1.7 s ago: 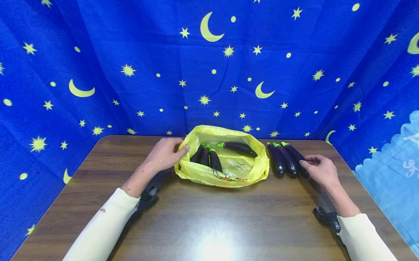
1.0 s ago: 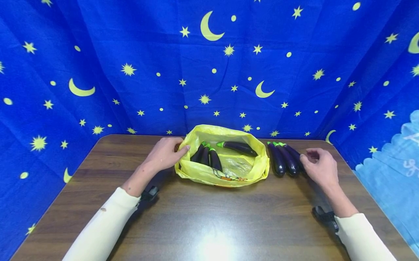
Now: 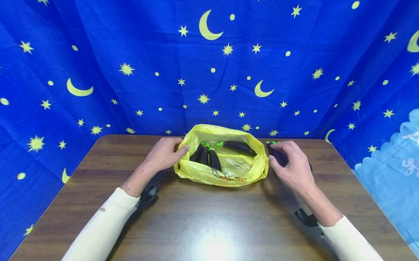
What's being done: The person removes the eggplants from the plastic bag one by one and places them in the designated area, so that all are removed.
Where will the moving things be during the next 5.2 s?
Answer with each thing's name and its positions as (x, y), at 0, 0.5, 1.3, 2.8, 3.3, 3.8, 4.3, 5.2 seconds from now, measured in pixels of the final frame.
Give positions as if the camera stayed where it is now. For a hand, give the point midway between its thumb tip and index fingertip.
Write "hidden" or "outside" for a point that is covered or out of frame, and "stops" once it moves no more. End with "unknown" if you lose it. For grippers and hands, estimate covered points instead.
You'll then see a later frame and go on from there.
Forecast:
right hand: (271, 152) (253, 153) (239, 151) (237, 151) (240, 154) (241, 154) (236, 153) (241, 155)

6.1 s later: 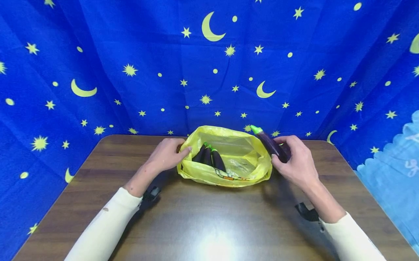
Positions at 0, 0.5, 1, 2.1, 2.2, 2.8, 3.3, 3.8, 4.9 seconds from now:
purple eggplant with green stem: (270, 144) (280, 139) (294, 138) (308, 148) (308, 148) (306, 153) (305, 153) (309, 157) (309, 157)
right hand: (274, 148) (284, 145) (298, 142) (312, 149) (311, 151) (310, 154) (309, 154) (311, 150) (265, 146)

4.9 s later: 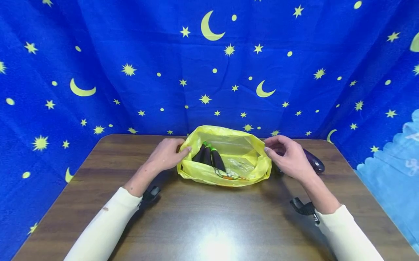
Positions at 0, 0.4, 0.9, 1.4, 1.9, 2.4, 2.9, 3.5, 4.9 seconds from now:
purple eggplant with green stem: (217, 160) (217, 160) (217, 160) (217, 160) (217, 159) (219, 159) (221, 157) (224, 154) (252, 152)
right hand: (265, 146) (244, 152) (226, 156) (215, 158) (212, 160) (214, 161) (220, 159) (226, 157) (254, 156)

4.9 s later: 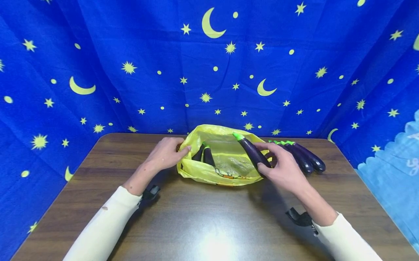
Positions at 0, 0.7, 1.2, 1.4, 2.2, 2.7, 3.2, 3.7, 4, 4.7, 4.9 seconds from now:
purple eggplant with green stem: (253, 152) (274, 148) (288, 143) (292, 143) (312, 140) (316, 145) (317, 150) (315, 152) (315, 152) (319, 155) (319, 155)
right hand: (255, 155) (277, 150) (290, 145) (295, 144) (317, 140) (324, 144) (324, 149) (323, 152) (322, 151) (321, 144) (317, 141)

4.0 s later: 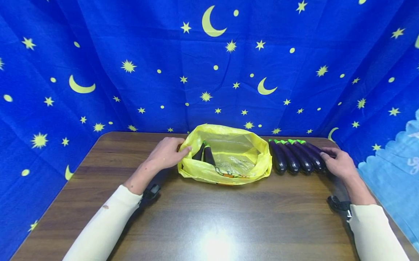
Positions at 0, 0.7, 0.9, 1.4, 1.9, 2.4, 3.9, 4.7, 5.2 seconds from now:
right hand: (323, 151) (322, 143) (317, 140) (300, 139) (277, 143) (246, 147) (204, 159) (209, 158) (212, 156)

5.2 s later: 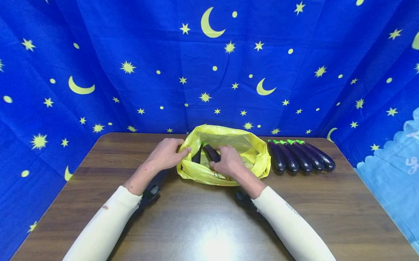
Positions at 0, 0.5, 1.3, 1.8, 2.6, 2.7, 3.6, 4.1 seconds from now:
purple eggplant with green stem: (213, 154) (217, 153) (237, 152) (256, 148) (287, 140) (291, 139) (313, 136) (323, 140)
right hand: (211, 156) (217, 155) (237, 155) (258, 150) (290, 144) (294, 142) (318, 140) (331, 143)

